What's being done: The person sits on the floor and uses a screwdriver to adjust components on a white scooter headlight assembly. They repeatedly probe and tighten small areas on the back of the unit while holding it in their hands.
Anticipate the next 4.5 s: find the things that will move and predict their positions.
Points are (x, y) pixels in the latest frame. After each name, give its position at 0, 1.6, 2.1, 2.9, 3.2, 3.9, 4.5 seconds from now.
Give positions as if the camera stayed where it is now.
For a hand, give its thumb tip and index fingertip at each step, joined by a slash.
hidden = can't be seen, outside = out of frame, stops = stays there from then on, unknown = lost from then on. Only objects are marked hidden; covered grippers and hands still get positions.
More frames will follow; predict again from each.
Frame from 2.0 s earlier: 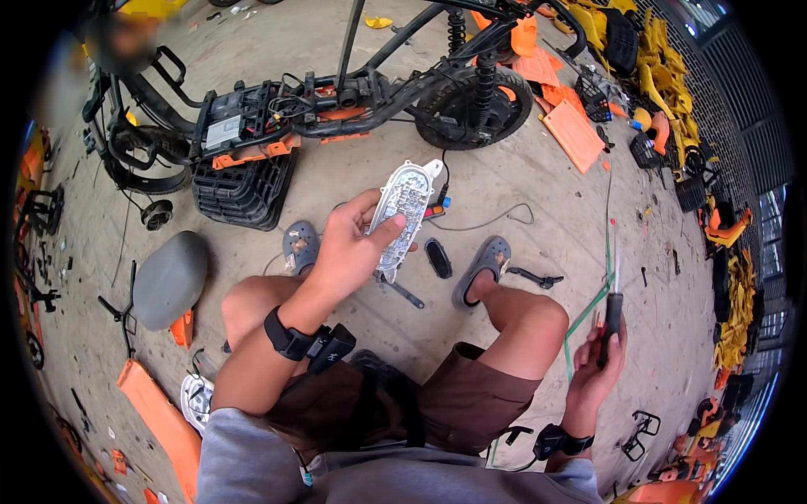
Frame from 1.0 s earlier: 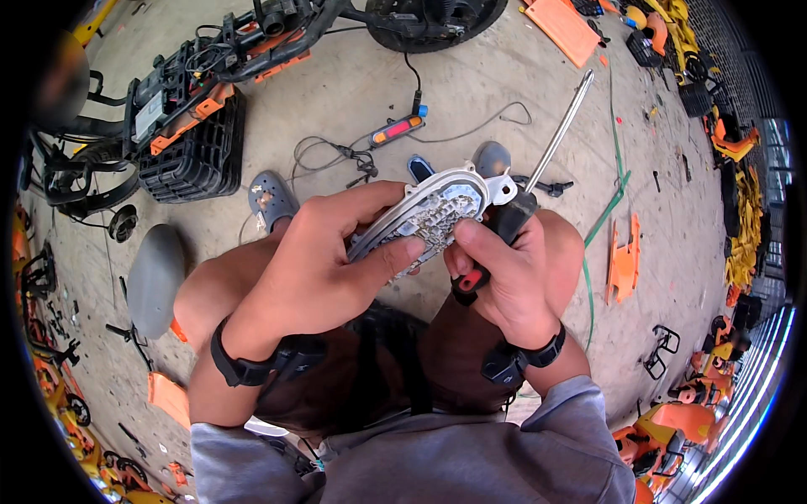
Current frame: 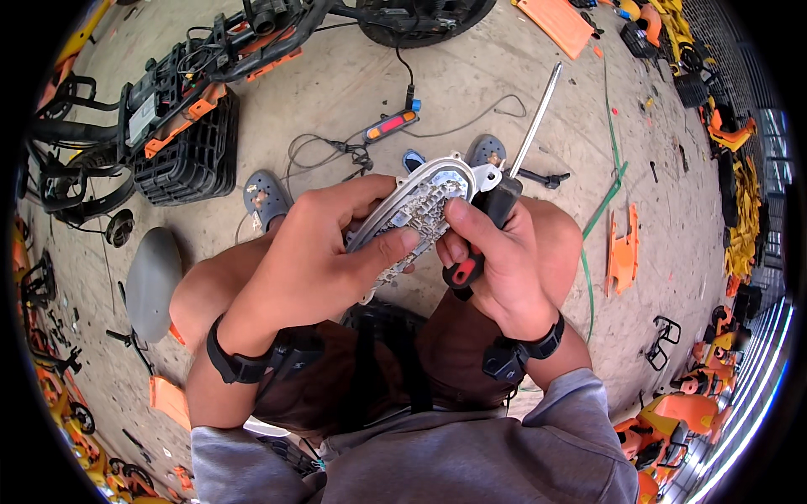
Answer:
white oval headlight assembly: (417, 218) (208, 114) (249, 128) (417, 54) (456, 10) hidden hidden
screwdriver with black and red handle: (507, 189) (395, 205) (372, 183) hidden hidden hidden (335, 275)
left hand: (414, 239)/(410, 210) (196, 106)/(213, 87) (238, 116)/(260, 104) (422, 93)/(413, 63) (495, 66)/(467, 41) (518, 88)/(510, 81) (489, 86)/(484, 78)
right hand: (453, 204)/(451, 223) (393, 202)/(387, 208) (379, 198)/(368, 190) (399, 197)/(405, 195) (419, 181)/(424, 175) (407, 183)/(410, 173) (345, 260)/(341, 248)

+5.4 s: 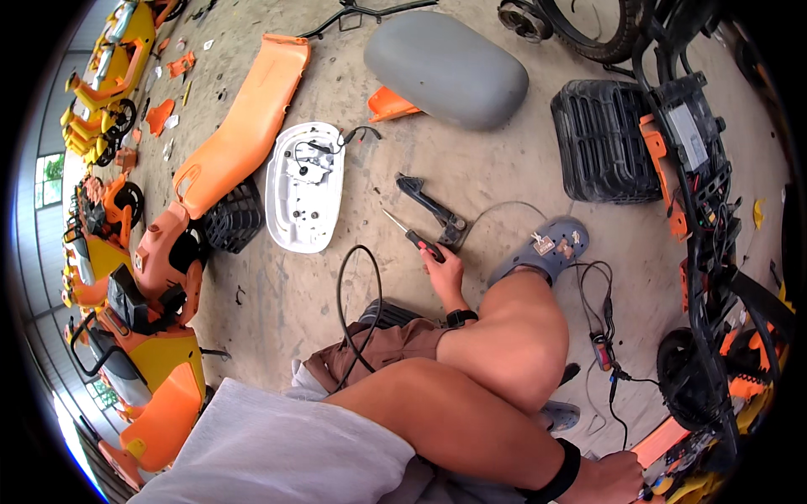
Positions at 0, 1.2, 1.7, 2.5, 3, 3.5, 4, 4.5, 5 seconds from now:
white oval headlight assembly: hidden (679, 464) (684, 399) (653, 454) (646, 464) (645, 467) (641, 457) (627, 464) (606, 487)
screwdriver with black and red handle: (415, 237) hidden (611, 499) (612, 490) (614, 488) (614, 492) (614, 496) outside outside
left hand: (613, 498)/(611, 491) (650, 461)/(664, 448) (687, 408)/(697, 384) (657, 461)/(664, 442) (650, 474)/(656, 452) (648, 476)/(657, 453) (647, 462)/(654, 445) (630, 469)/(636, 456) (601, 494)/(621, 478)
right hand: (423, 249)/(428, 246) (548, 423)/(561, 415) outside outside outside outside outside outside outside/(631, 492)

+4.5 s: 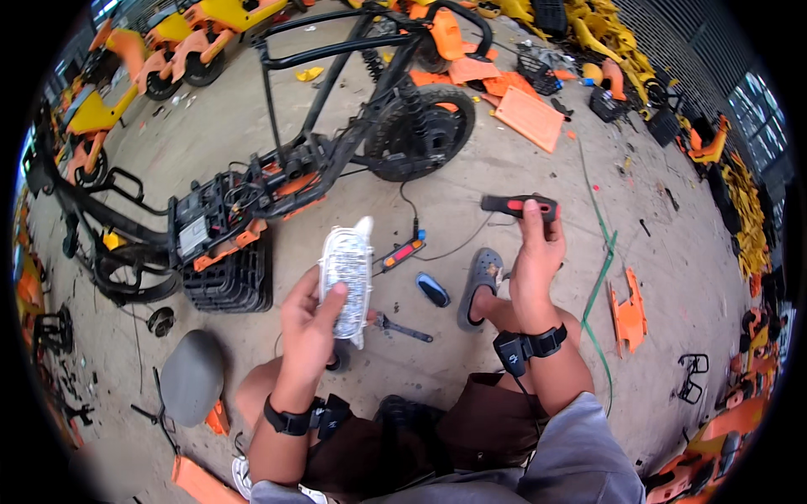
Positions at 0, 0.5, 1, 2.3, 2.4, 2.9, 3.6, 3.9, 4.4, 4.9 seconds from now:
white oval headlight assembly: (347, 282) (384, 290) (385, 287) (378, 287) (378, 287) (377, 286) (393, 271) stops
screwdriver with black and red handle: (498, 204) (452, 274) (444, 274) (439, 273) (439, 274) (436, 274) (449, 270) stops
left hand: (341, 283)/(348, 268) (381, 300)/(380, 270) (384, 303)/(381, 272) (377, 294)/(380, 270) (377, 294)/(380, 271) (376, 290)/(380, 269) (393, 321)/(369, 255) (392, 323)/(373, 261) stops
right hand: (532, 203)/(533, 196) (421, 271)/(423, 226) (400, 271)/(410, 229) (402, 257)/(403, 235) (401, 257)/(402, 235) (397, 259)/(400, 239) (411, 256)/(417, 233) stops

